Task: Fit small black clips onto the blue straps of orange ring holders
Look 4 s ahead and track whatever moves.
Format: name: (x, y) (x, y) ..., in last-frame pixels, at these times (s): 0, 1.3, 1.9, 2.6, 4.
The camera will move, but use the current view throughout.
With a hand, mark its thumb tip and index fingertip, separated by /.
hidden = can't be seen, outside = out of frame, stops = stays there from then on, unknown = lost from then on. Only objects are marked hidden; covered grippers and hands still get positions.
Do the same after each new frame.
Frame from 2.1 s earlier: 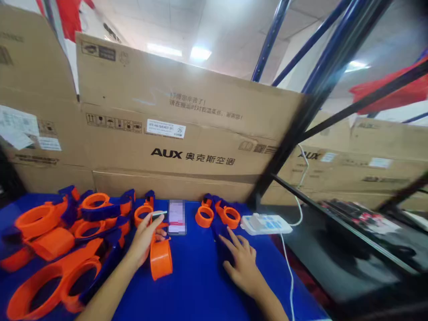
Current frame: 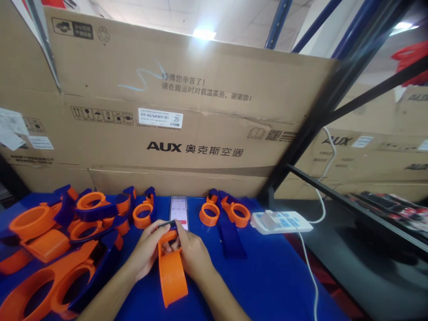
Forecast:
orange tape dispenser body: (172, 269) (165, 270) (169, 282) (162, 281) (152, 274)
small blue side cap: (174, 226) (204, 225) (204, 227) hidden hidden
small black roller: hidden (166, 225) (174, 234) (181, 230) (182, 234)
small metal blade: hidden (164, 221) (174, 230) (166, 227) (161, 222)
left hand: (171, 224)/(171, 226) (170, 226)/(172, 220) (179, 238)/(180, 230) (172, 225)/(175, 224) (164, 217)/(168, 221)
right hand: (176, 244)/(173, 218) (199, 220)/(198, 227) (204, 224)/(201, 220) (186, 234)/(181, 231) (179, 233)/(176, 232)

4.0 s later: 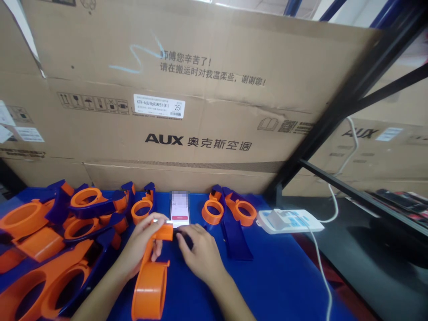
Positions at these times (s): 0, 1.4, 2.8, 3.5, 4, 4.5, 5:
orange tape dispenser body: (150, 278) (133, 282) (164, 240) (125, 273) (139, 260) (142, 265) (147, 281)
orange tape dispenser body: (142, 209) (142, 209) (142, 209) (142, 209) (142, 209) (147, 211) (151, 201)
small black roller: (183, 235) (198, 257) hidden (171, 243) (171, 243) (171, 243) hidden
small metal blade: (160, 221) (177, 265) hidden (174, 251) stops
left hand: (163, 217)/(168, 220) (162, 225)/(164, 237) (159, 218)/(167, 221) (139, 236)/(141, 233) (136, 234)/(138, 232) (143, 220)/(145, 216) (150, 215)/(153, 210)
right hand: (180, 233)/(177, 232) (188, 261)/(186, 263) (171, 258)/(172, 232) (201, 232)/(185, 237) (199, 233)/(185, 241) (200, 232)/(185, 240) (162, 296)/(159, 270)

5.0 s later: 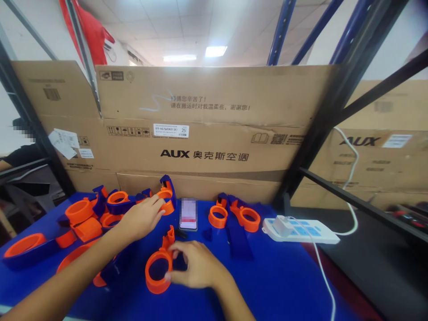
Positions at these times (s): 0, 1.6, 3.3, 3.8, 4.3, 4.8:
orange tape dispenser body: (160, 266) (157, 212) stops
orange tape dispenser body: (165, 200) (182, 246) (172, 246) (177, 253) (182, 256) (180, 257)
long blue plastic guard: hidden (185, 223) (237, 229) (232, 226) stops
small blue side cap: hidden hidden (178, 211) (188, 219) (193, 223) (193, 225)
small black roller: hidden (187, 212) hidden (181, 217) (184, 221) (184, 222)
left hand: (163, 210)/(165, 208) (181, 212)/(185, 210) (173, 207)/(179, 220) (184, 215)/(181, 220) (187, 219)/(186, 225) (187, 219)/(188, 222)
right hand: (171, 271)/(169, 252) (191, 220)/(186, 218) (243, 222)/(244, 214) (240, 216)/(238, 212) (191, 229)/(189, 217) (190, 228)/(186, 223)

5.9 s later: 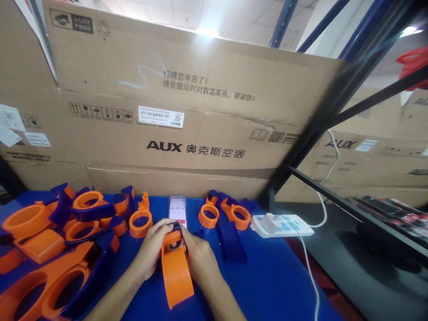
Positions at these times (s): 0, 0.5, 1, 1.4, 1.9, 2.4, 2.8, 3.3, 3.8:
orange tape dispenser body: (176, 269) (171, 278) (158, 283) (173, 271) (169, 278) (150, 261) (155, 265) (164, 287) (156, 279)
small blue side cap: (177, 227) (180, 229) (208, 222) (210, 234) hidden hidden hidden hidden hidden
small black roller: hidden hidden (171, 230) (168, 223) (174, 227) (192, 227) (186, 239) hidden hidden
small metal blade: hidden hidden hidden (166, 219) (173, 223) (158, 209) (161, 213) (181, 231) (188, 229)
left hand: (176, 225)/(180, 222) (176, 226)/(180, 225) (172, 226)/(178, 225) (171, 223)/(171, 218) (178, 228)/(176, 225) (157, 208)/(161, 211) (164, 213)/(165, 213) (182, 232)/(179, 233) (170, 222)/(168, 222)
right hand: (180, 243)/(177, 223) (183, 240)/(179, 224) (211, 221)/(203, 219) (214, 229)/(210, 224) (191, 232)/(187, 221) (198, 232)/(195, 227) (193, 238)/(188, 235) (186, 231)/(185, 234) (192, 230)/(191, 229)

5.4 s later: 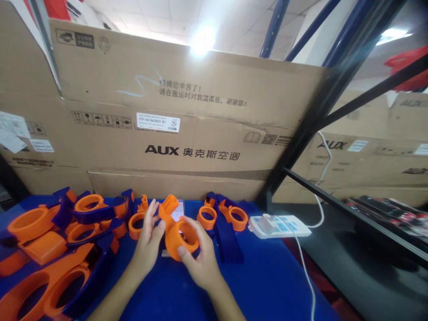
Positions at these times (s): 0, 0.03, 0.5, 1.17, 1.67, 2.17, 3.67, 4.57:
orange tape dispenser body: (179, 234) (182, 231) (170, 225) (156, 211) (155, 212) hidden (159, 206) (159, 206)
orange tape dispenser body: (94, 206) (94, 206) (94, 206) (89, 197) (112, 197) (145, 205) (175, 262) (166, 250)
long blue plastic guard: (96, 215) (96, 215) (96, 215) (102, 206) (118, 209) (131, 211) (178, 237) (171, 233)
left hand: (160, 218)/(154, 200) (161, 219)/(156, 200) (121, 231)/(120, 212) (101, 208)/(104, 204) (120, 211)/(122, 204) (129, 203)/(136, 200) (175, 222)/(174, 213) (172, 216)/(174, 213)
right hand: (180, 242)/(185, 217) (185, 238)/(188, 215) (177, 220)/(173, 217) (156, 210)/(156, 212) (159, 216)/(159, 207) (186, 210)/(181, 201) (181, 226)/(181, 216) (177, 226)/(180, 238)

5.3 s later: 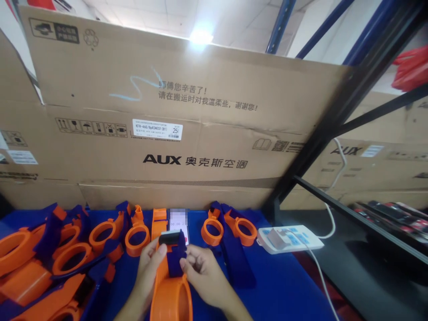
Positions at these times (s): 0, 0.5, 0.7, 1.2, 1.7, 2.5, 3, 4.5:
orange tape dispenser body: (170, 292) (138, 288) (140, 283) (160, 296) (173, 302) (179, 314) (179, 301) outside
long blue plastic guard: (176, 261) (187, 273) (238, 252) (240, 260) (243, 267) stops
small blue side cap: (183, 239) (156, 232) (154, 230) (179, 239) (188, 248) (190, 254) (179, 245) (191, 260)
left hand: (168, 240)/(173, 238) (146, 226)/(159, 227) (144, 225)/(155, 230) (165, 235)/(169, 241) (175, 244)/(174, 241) (182, 251)/(182, 254) (174, 243)/(173, 241) (173, 249)/(178, 253)
right hand: (180, 255)/(190, 268) (194, 247)/(192, 245) (238, 227)/(234, 220) (242, 238)/(239, 232) (187, 259)/(190, 258) (189, 261)/(191, 267) (189, 259)/(181, 236) (192, 262)/(182, 250)

